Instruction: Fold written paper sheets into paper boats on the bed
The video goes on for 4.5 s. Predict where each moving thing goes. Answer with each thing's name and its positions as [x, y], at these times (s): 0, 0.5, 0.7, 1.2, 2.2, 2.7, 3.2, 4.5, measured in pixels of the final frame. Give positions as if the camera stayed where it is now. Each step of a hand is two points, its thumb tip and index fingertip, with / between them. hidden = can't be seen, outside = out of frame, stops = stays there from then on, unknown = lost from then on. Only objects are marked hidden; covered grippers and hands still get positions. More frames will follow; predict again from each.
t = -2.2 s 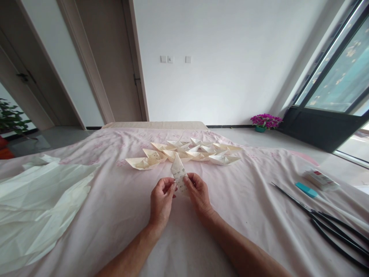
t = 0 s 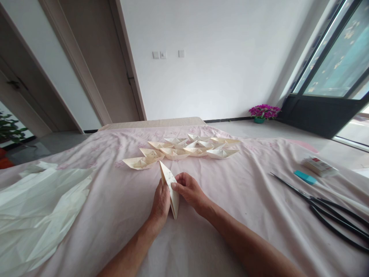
left hand: [171, 179]/[173, 179] [172, 180]/[172, 184] [166, 173]/[175, 180] [177, 178]/[177, 184] [176, 181]/[176, 182] unknown
right hand: [171, 184]/[176, 182] [174, 180]/[178, 185] [176, 177]/[180, 183] [177, 179]/[179, 184] [173, 181]/[176, 185] [172, 188]/[169, 179] [180, 182]/[177, 186] [177, 178]/[175, 176]

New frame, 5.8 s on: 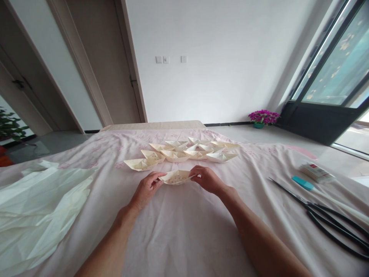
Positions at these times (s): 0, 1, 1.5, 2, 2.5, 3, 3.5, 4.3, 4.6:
cream paper boat with writing: [176, 178] [175, 176] [175, 175] [176, 175] [161, 156] [121, 141] [129, 147] [133, 151] [134, 150]
left hand: [163, 180]/[167, 174] [160, 179]/[162, 172] [158, 177]/[159, 172] [158, 178]/[161, 174] [142, 166]/[145, 165] [104, 145]/[107, 144] [114, 150]/[116, 149] [119, 151]/[120, 150] [121, 151]/[123, 149]
right hand: [193, 179]/[189, 179] [193, 175]/[190, 172] [193, 174]/[189, 167] [193, 173]/[190, 168] [197, 170]/[195, 163] [195, 172]/[191, 170] stops

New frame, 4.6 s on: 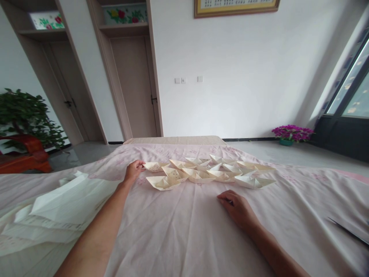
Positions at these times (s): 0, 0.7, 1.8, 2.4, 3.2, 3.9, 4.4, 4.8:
creased white paper sheet: hidden hidden hidden [76, 203] [68, 203] [134, 223] [164, 266] [163, 261]
left hand: [143, 166]/[145, 164] [146, 168]/[143, 158] [150, 168]/[148, 159] [140, 193]/[138, 184] [97, 226]/[100, 211] [102, 228]/[112, 198] [132, 213]/[138, 199] [114, 216]/[121, 210]
right hand: [223, 199]/[218, 199] [223, 199]/[219, 199] [224, 200]/[219, 199] [217, 204]/[213, 196] [220, 219]/[216, 202] [217, 214]/[210, 193] [194, 264]/[182, 252] [189, 247]/[190, 249]

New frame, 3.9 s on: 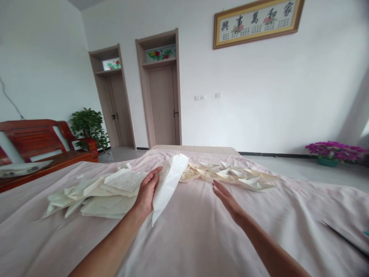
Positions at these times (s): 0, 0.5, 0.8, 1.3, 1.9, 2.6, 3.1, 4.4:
creased white paper sheet: [168, 185] [182, 211] [181, 215] [129, 180] [126, 183] hidden hidden hidden
white sheet with lines of writing: [126, 181] [126, 181] [126, 181] hidden hidden [118, 179] [135, 186] hidden
left hand: [161, 174]/[160, 169] [168, 179]/[169, 176] [156, 184]/[158, 183] [112, 176]/[108, 172] [115, 204]/[121, 201] [107, 175]/[102, 183] [120, 173]/[121, 178] [121, 191]/[123, 192]
right hand: [214, 189]/[213, 181] [197, 201]/[192, 202] [196, 204]/[197, 209] stops

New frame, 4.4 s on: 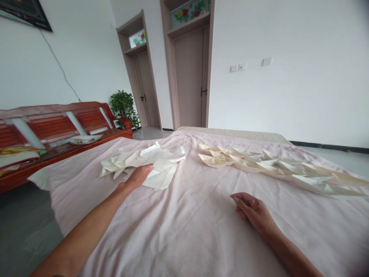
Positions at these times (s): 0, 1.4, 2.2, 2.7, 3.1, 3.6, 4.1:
stack of creased paper sheets: [147, 163] [151, 151] [137, 138] [149, 157] [149, 157] [147, 142] [142, 157]
left hand: [153, 168]/[155, 168] [140, 158]/[146, 153] [123, 127]/[125, 121] [151, 167]/[161, 161] [153, 159]/[159, 156] [136, 135]/[143, 130] [142, 159]/[145, 154]

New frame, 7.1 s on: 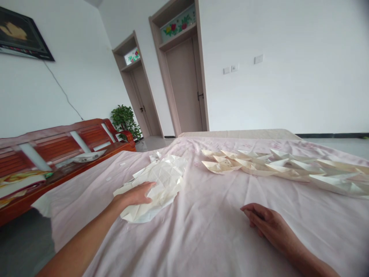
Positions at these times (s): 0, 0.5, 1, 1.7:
left hand: [148, 200]/[156, 183] [142, 176]/[143, 176] [139, 189]/[150, 182] [124, 223]/[134, 207]

